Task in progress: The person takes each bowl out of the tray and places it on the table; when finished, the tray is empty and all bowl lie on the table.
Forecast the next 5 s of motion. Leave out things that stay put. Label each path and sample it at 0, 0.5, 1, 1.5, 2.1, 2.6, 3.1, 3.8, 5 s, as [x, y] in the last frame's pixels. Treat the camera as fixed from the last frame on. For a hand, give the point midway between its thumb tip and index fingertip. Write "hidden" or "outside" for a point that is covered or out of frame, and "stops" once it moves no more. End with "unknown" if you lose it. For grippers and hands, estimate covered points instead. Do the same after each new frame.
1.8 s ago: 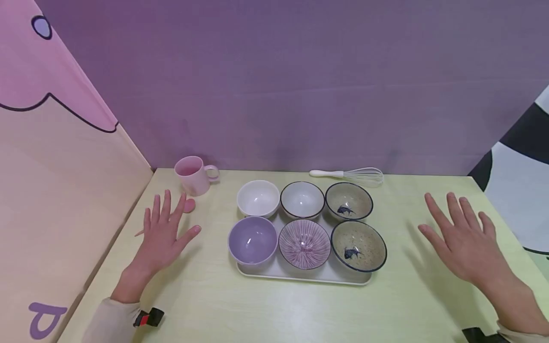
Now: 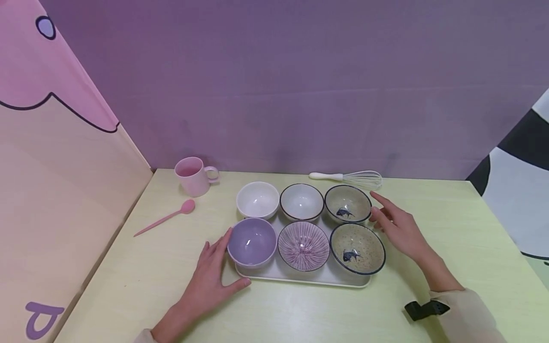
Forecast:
beige speckled bowl with blue rim: [348, 205] [348, 205] [348, 205] [349, 204] [370, 201] [390, 206] [415, 211] [449, 213] [482, 219]
right hand: [378, 199] [372, 197] [373, 198] [375, 198] [393, 196] [413, 200] [438, 207] [473, 212] [510, 221]

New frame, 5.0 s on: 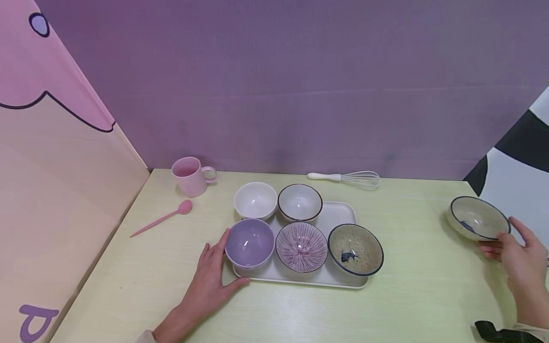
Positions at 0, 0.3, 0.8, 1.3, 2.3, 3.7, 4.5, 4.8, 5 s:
right hand: [507, 221] [509, 221] [515, 221] [516, 221] [515, 219] [477, 218] [429, 225] [412, 230] [403, 233]

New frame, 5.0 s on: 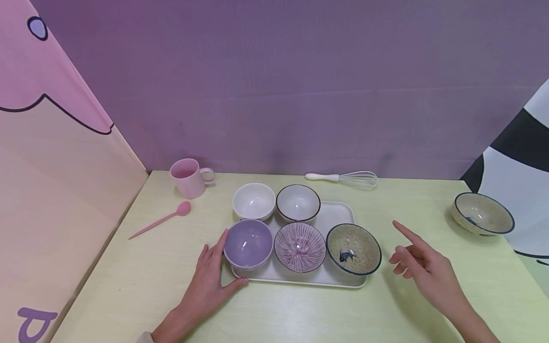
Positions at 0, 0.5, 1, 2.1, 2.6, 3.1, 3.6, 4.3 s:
beige speckled bowl with blue rim: [353, 250] [353, 250] [353, 250] [355, 249] [370, 242] [387, 238] [402, 233] [420, 228]
right hand: [400, 232] [383, 238] [378, 239] [380, 239] [396, 233] [413, 231] [427, 229] [446, 226]

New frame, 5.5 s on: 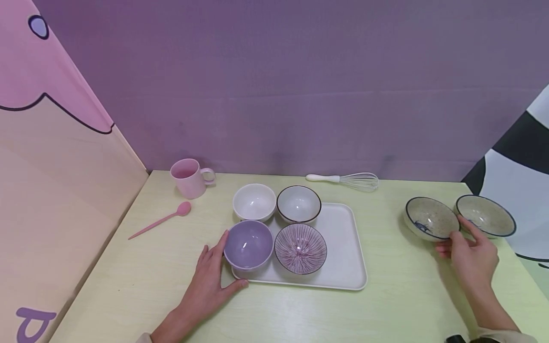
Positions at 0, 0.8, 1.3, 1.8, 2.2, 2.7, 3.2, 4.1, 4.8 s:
right hand: [459, 222] [457, 217] [455, 215] [455, 214] [457, 215] [446, 216] [426, 218] [390, 228] [356, 238]

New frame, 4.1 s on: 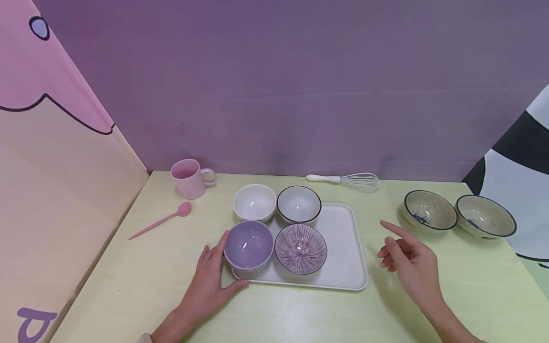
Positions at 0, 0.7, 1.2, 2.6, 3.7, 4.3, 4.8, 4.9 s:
purple striped bowl: [301, 250] [301, 250] [301, 250] [302, 251] [356, 241] [376, 233] [385, 229] [385, 229]
right hand: [391, 228] [356, 238] [336, 241] [330, 240] [383, 232] [401, 227] [409, 225] [410, 225]

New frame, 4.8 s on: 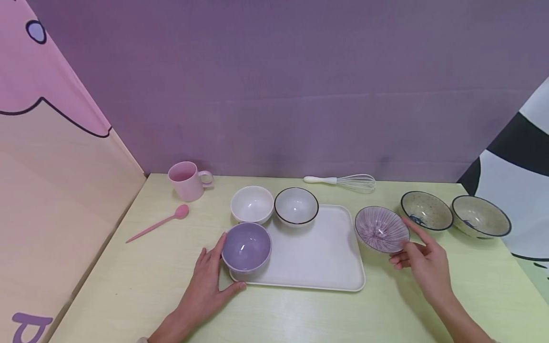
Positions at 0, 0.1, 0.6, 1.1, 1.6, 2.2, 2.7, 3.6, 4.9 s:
purple striped bowl: [382, 230] [381, 230] [380, 227] [379, 219] [378, 214] stops
right hand: [406, 226] [406, 226] [406, 223] [404, 218] [404, 213] [402, 209] [402, 209] [385, 224] [323, 252]

